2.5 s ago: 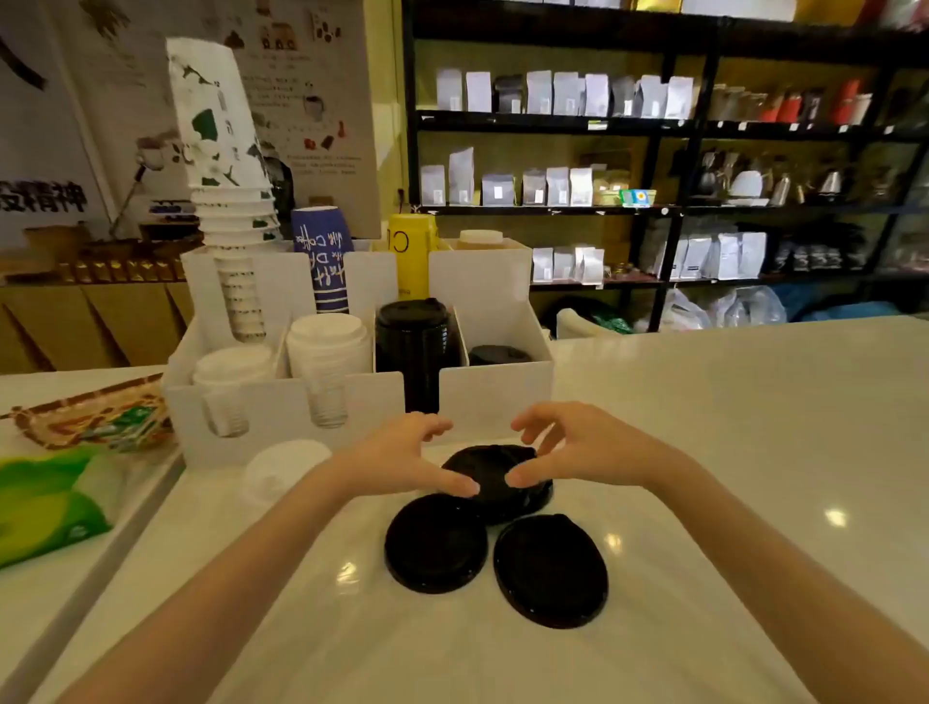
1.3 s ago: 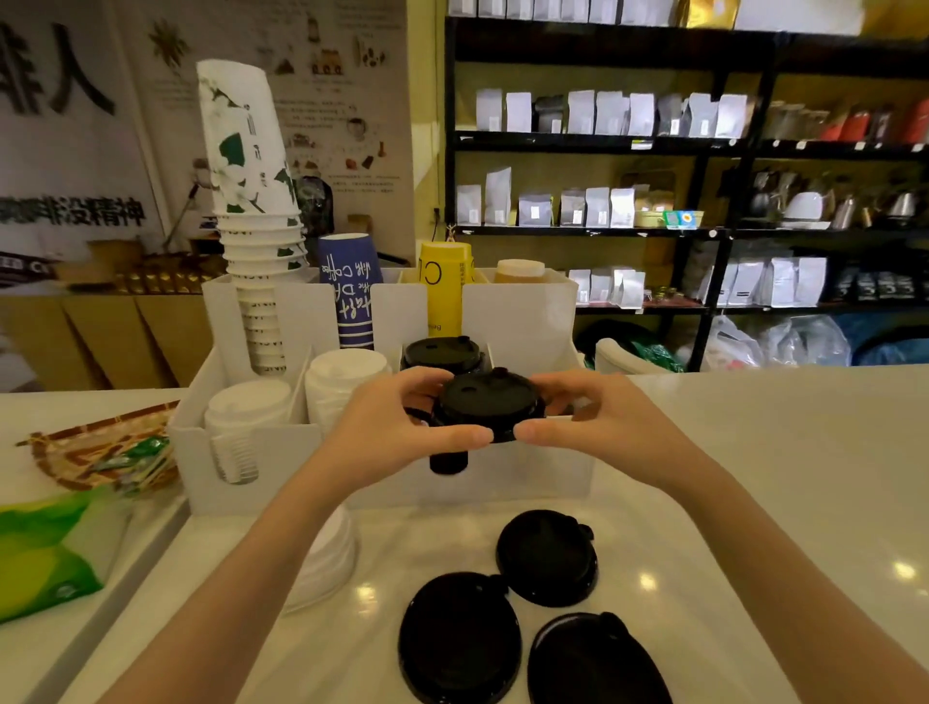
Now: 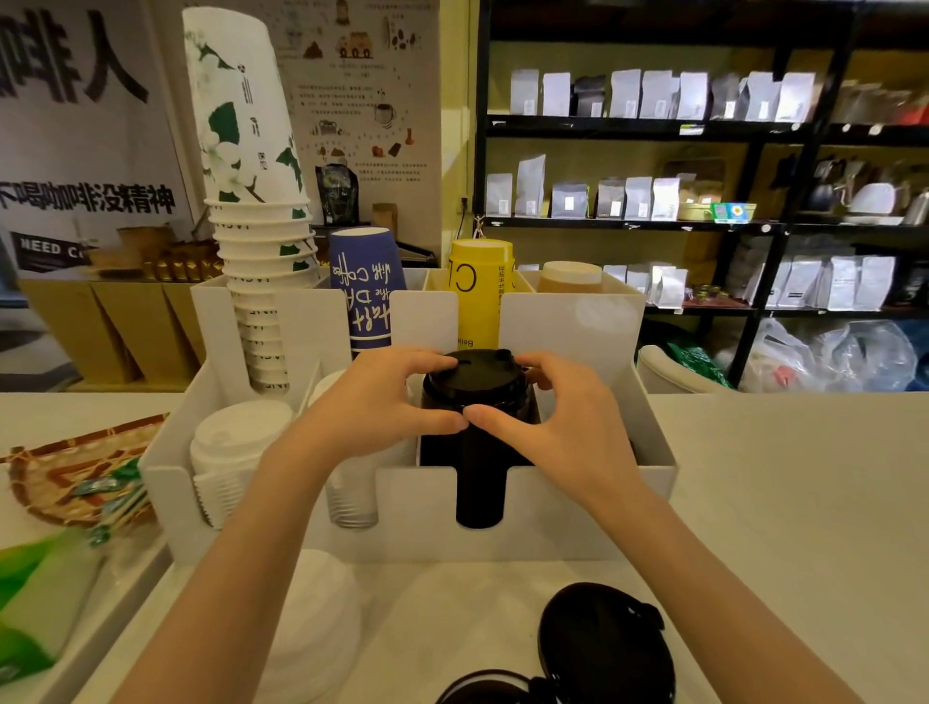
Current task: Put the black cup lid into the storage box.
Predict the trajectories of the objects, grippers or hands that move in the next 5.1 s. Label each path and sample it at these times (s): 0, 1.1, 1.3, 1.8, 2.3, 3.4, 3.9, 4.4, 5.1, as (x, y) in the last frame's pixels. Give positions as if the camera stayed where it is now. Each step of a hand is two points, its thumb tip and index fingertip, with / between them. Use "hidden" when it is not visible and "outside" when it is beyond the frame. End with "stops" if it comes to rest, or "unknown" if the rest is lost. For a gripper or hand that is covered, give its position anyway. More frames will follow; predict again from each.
black cup lid: (605, 646) (605, 646) (601, 644) (612, 616) (551, 433) (477, 365) (476, 369) (479, 373) (478, 383)
left hand: (473, 414)/(469, 347) (635, 627)/(636, 537) outside/(618, 587) (626, 683)/(629, 565) (602, 495)/(571, 365) (485, 378)/(469, 328) (479, 382)/(471, 335) (497, 379)/(505, 344) outside
right hand: (466, 407)/(503, 348) (633, 674)/(617, 558) outside/(619, 573) (650, 682)/(626, 562) (595, 485)/(577, 383) (496, 381)/(504, 333) (487, 388)/(503, 341) (594, 468)/(585, 445) outside

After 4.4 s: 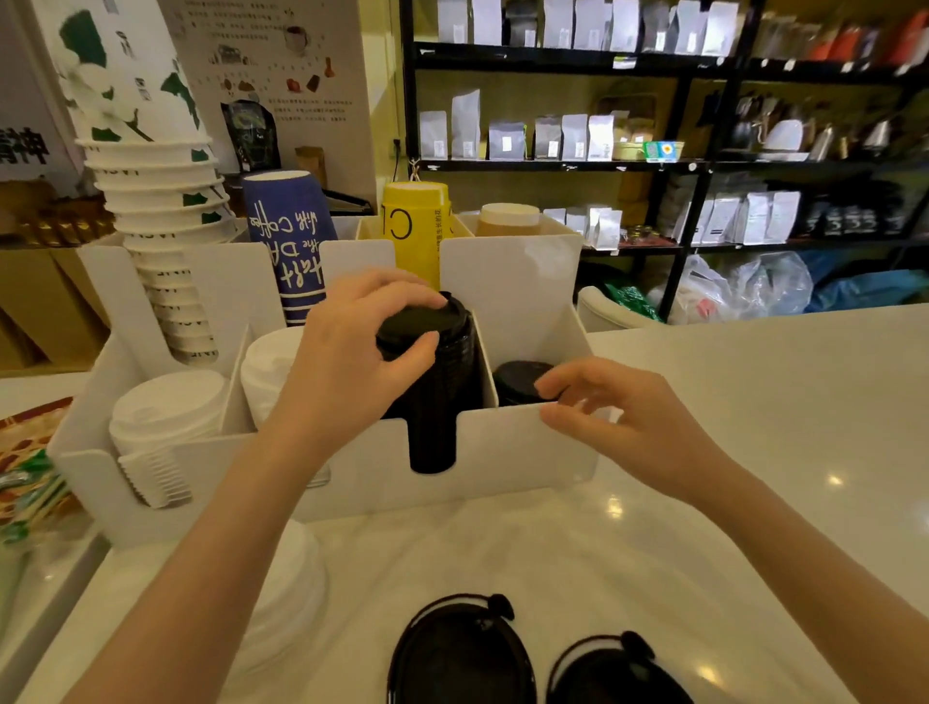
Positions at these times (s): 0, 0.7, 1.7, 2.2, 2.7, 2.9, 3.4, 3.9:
black cup lid: (617, 682) outside (567, 442) (443, 293) (421, 304) (420, 309) stops
left hand: (440, 328)/(447, 290) outside/(656, 692) (559, 519)/(579, 388) (422, 319)/(412, 250) (418, 335)/(398, 272) (412, 339)/(406, 278) (419, 353)/(402, 284) (419, 348)/(410, 292)
right hand: (539, 406)/(530, 385) outside/(636, 660) (600, 528)/(595, 389) (440, 329)/(477, 244) (419, 322)/(442, 258) (419, 325)/(435, 267) (412, 335)/(442, 285) (439, 353)/(471, 278)

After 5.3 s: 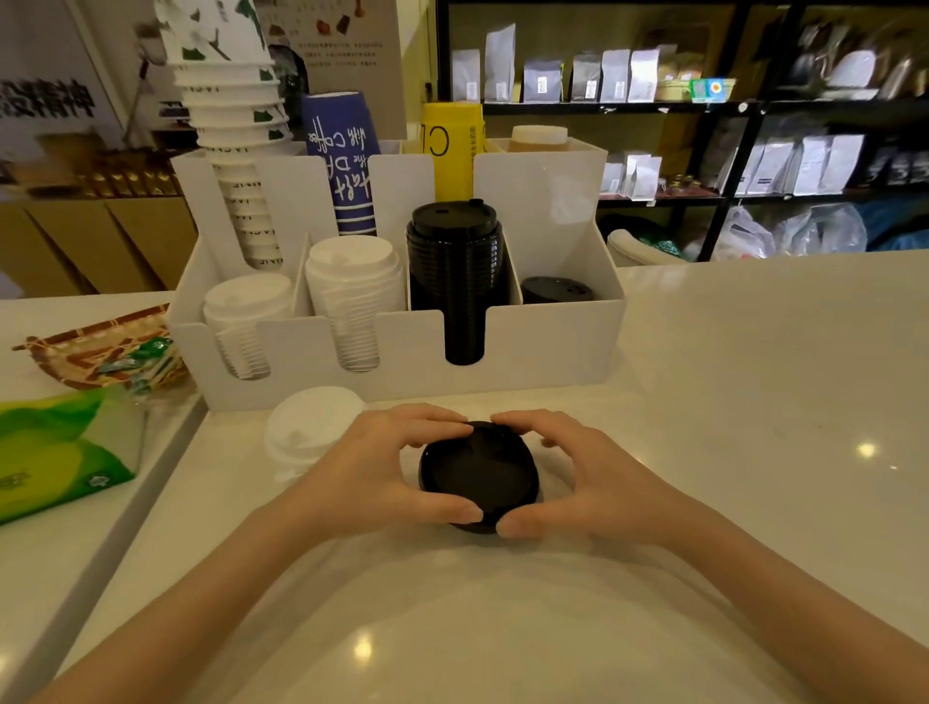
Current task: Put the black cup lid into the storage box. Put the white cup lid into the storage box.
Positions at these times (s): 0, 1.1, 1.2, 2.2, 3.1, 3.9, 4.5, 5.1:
black cup lid: (479, 475) (452, 222) (454, 225) (455, 225) (452, 223) stops
stack of white cup lids: (315, 428) (315, 428) (315, 428) (315, 428) (315, 428) (315, 428) (323, 434) (297, 396)
left hand: (483, 516)/(493, 427) (451, 208)/(450, 176) (452, 212)/(449, 181) (454, 222)/(442, 190) (447, 223)/(429, 192) (345, 306)/(355, 294) (339, 486)/(304, 377) (312, 450)/(277, 340)
right hand: (494, 528)/(481, 417) (470, 219)/(474, 164) (468, 224)/(472, 167) (462, 235)/(475, 179) (459, 231)/(476, 185) (401, 320)/(399, 309) (308, 486)/(326, 399) (294, 443)/(297, 354)

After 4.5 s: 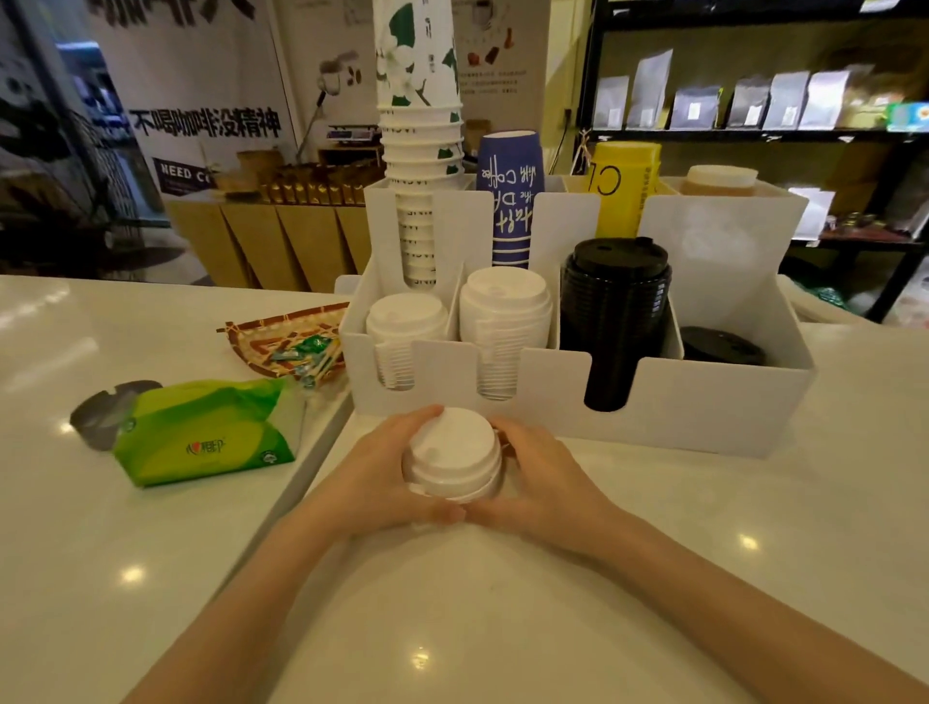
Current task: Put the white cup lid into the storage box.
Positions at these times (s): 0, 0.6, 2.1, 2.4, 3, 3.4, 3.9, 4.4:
stack of white cup lids: (453, 454) (441, 416) (410, 302) stops
left hand: (469, 514)/(446, 398) (452, 474)/(432, 361) (426, 327)/(399, 266) (413, 337)/(400, 268) (412, 332)/(398, 267) (404, 335)/(397, 271) (375, 313)/(394, 268) (373, 301)/(394, 267)
right hand: (443, 508)/(463, 422) (442, 466)/(451, 378) (422, 274)/(419, 276) (429, 273)/(424, 284) (417, 268)/(437, 287) (418, 267)/(415, 276) (408, 272)/(423, 277) (395, 283)/(423, 272)

